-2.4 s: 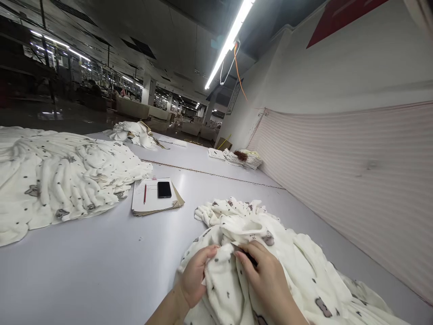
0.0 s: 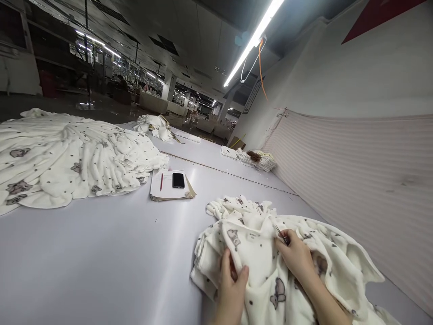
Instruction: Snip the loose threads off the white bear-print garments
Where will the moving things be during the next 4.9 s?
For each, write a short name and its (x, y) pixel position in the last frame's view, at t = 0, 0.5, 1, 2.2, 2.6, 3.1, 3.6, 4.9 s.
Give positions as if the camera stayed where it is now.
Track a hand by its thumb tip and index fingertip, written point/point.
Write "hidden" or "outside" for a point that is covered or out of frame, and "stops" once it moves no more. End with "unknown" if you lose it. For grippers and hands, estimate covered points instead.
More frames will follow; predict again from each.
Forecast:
bunch of white bear-print garments: (277, 262) (279, 250) (281, 249) (285, 238) (287, 242) (294, 249) (294, 253) (300, 250)
black thread snips: (282, 236) (269, 233) (257, 231) (258, 232) (287, 229) (227, 257) (279, 226) (270, 222)
left hand: (246, 265)/(229, 250) (286, 264)/(276, 244) unknown
right hand: (277, 239)/(278, 240) (250, 235)/(247, 236) (253, 232)/(253, 234) (250, 230)/(248, 230) (279, 226)/(281, 230) (229, 259)/(227, 247) (279, 229)/(278, 230) (267, 225)/(267, 227)

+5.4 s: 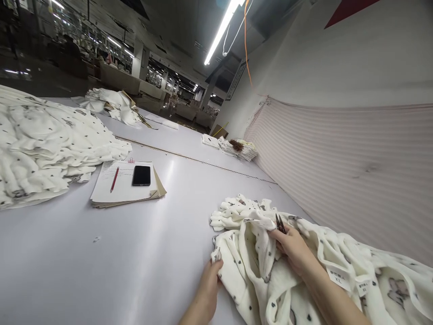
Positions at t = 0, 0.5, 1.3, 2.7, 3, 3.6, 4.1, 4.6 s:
bunch of white bear-print garments: (301, 266) (306, 264) (302, 269) (334, 280) (333, 287) (358, 293) (334, 278) (308, 257)
black thread snips: (280, 225) (261, 235) (285, 237) (326, 229) (295, 221) (319, 225) (347, 243) (310, 264)
left hand: (223, 260)/(224, 252) (246, 259)/(240, 247) (230, 263)/(229, 262) (260, 242)/(263, 249) (252, 253)/(256, 251) outside (247, 245)/(243, 242) (231, 212)/(231, 213)
right hand: (270, 230)/(273, 232) (266, 237)/(260, 223) (284, 242)/(276, 226) (318, 235)/(313, 218) (295, 227)/(291, 215) (312, 231)/(305, 217) (330, 244)/(319, 225) (300, 261)/(288, 239)

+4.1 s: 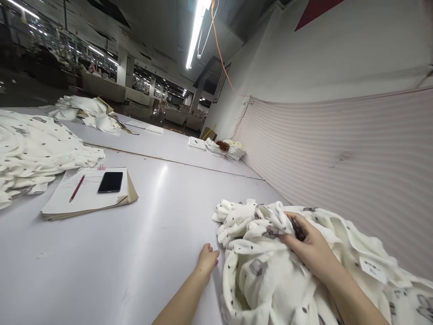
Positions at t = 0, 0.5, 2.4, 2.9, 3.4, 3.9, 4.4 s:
bunch of white bear-print garments: (301, 266) (279, 248) (271, 221) hidden hidden hidden hidden
black thread snips: (297, 228) (265, 254) hidden hidden hidden (18, 214) (22, 214)
red pencil: (77, 189) (77, 189) (77, 189) (77, 189) (77, 189) (75, 182) (101, 171)
left hand: (219, 243)/(217, 241) (202, 211)/(203, 212) unknown
right hand: (282, 231)/(275, 213) (258, 253)/(247, 231) unknown

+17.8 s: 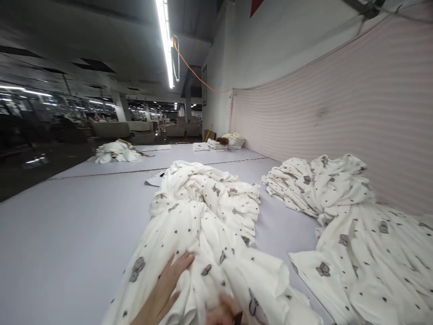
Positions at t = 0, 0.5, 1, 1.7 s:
bunch of white bear-print garments: (206, 248) (200, 257) (191, 269) (196, 269)

